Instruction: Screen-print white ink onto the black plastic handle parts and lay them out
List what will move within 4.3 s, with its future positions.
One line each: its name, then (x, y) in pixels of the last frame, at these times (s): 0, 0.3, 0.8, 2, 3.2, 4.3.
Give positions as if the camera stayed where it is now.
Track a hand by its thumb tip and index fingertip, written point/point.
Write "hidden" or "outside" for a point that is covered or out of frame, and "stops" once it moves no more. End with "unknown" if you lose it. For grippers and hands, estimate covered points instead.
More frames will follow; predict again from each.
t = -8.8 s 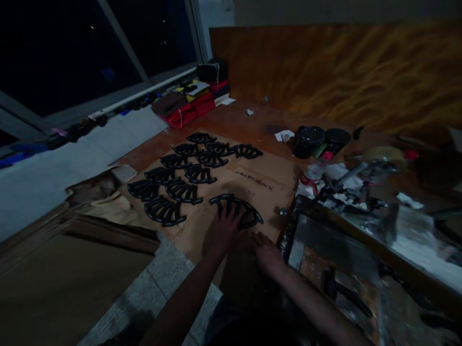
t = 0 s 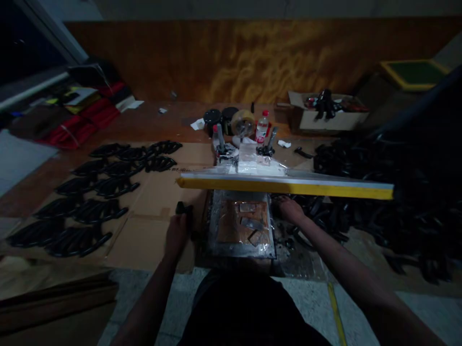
aluminium screen-printing frame: (274, 182) (274, 182) (274, 181) (252, 216) (265, 182) (256, 218)
small ink squeegee: (247, 157) (247, 157) (247, 157) (247, 218) (244, 159) (244, 159)
black plastic handle: (280, 203) (283, 200) (243, 213) hidden hidden (172, 224)
left hand: (179, 217)/(180, 220) (184, 223)/(181, 223) (206, 176)/(215, 177) (219, 219)/(217, 208) unknown
right hand: (279, 209)/(273, 207) (284, 210)/(276, 203) (250, 220)/(243, 216) (248, 224)/(241, 219) (280, 207)/(275, 206) (282, 190)/(282, 185)

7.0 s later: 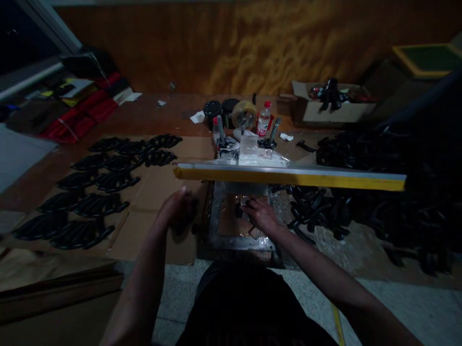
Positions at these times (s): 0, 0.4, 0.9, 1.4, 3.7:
aluminium screen-printing frame: (278, 173) (265, 203) (254, 209) (254, 209) (257, 212)
small ink squeegee: (248, 148) (248, 148) (244, 199) (245, 220) (247, 177)
black plastic handle: (244, 207) hidden hidden hidden (161, 232)
left hand: (188, 182)/(196, 190) (206, 190)/(218, 190) (222, 214)/(219, 205) (222, 214)/(219, 206) (213, 209)/(216, 203)
right hand: (249, 212)/(241, 209) (279, 193)/(276, 194) (250, 205)/(247, 204) (250, 221)/(245, 219) unknown

